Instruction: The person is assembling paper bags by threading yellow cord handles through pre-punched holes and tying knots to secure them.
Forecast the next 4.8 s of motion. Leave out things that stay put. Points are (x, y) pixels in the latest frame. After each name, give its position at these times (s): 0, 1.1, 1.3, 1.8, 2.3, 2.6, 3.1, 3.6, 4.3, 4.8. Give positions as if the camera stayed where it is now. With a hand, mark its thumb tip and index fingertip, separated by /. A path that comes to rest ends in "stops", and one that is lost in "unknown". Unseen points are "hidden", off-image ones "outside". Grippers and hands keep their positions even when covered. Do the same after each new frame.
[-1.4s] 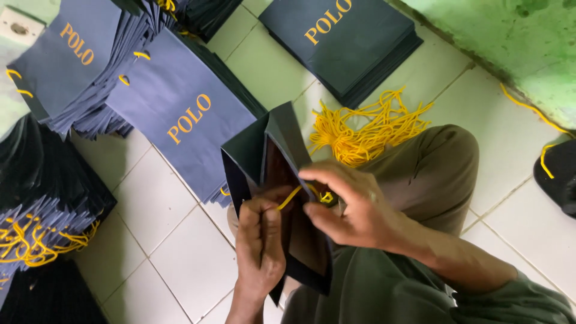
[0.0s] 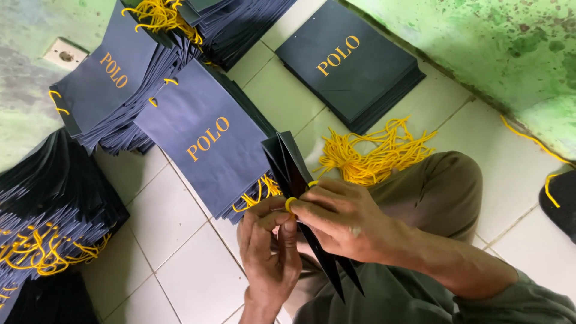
dark navy POLO paper bag: (306, 212) (296, 212) (293, 214) (297, 228) (297, 223) (290, 212) (298, 208) (299, 207) (294, 209) (278, 198)
yellow cord handle: (293, 202) (293, 214) (294, 221) (291, 223) (287, 219) (285, 220) (285, 223) (291, 222) (286, 235) (271, 216)
left hand: (294, 220)/(290, 218) (291, 214)/(283, 220) (293, 220)/(287, 224) (291, 227)/(285, 225) (271, 219)/(266, 224) (275, 219)/(270, 220) (297, 234)/(283, 212) (291, 227)/(286, 222) (284, 249)/(278, 246) (287, 237)/(282, 229)
right hand: (299, 215)/(290, 206) (300, 217)/(299, 218) (299, 224)/(299, 225) (296, 230)/(297, 224) (303, 219)/(309, 222) (293, 222)/(289, 220) (299, 215)/(293, 214) (297, 215)/(294, 217) (291, 227)/(289, 230) (295, 200)/(300, 161)

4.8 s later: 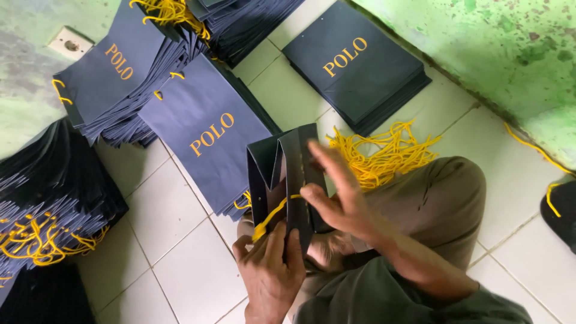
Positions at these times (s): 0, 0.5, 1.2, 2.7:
dark navy POLO paper bag: (284, 193) (264, 195) (273, 187) (285, 187)
yellow cord handle: (275, 212) (307, 187) (286, 177) (302, 186)
left hand: (291, 233)/(286, 225) (240, 224)/(245, 229) (251, 221)/(240, 199) (283, 241)/(285, 233)
right hand: (301, 196)/(307, 157) (364, 188)/(358, 182) (397, 183)/(387, 170) (300, 228)/(299, 226)

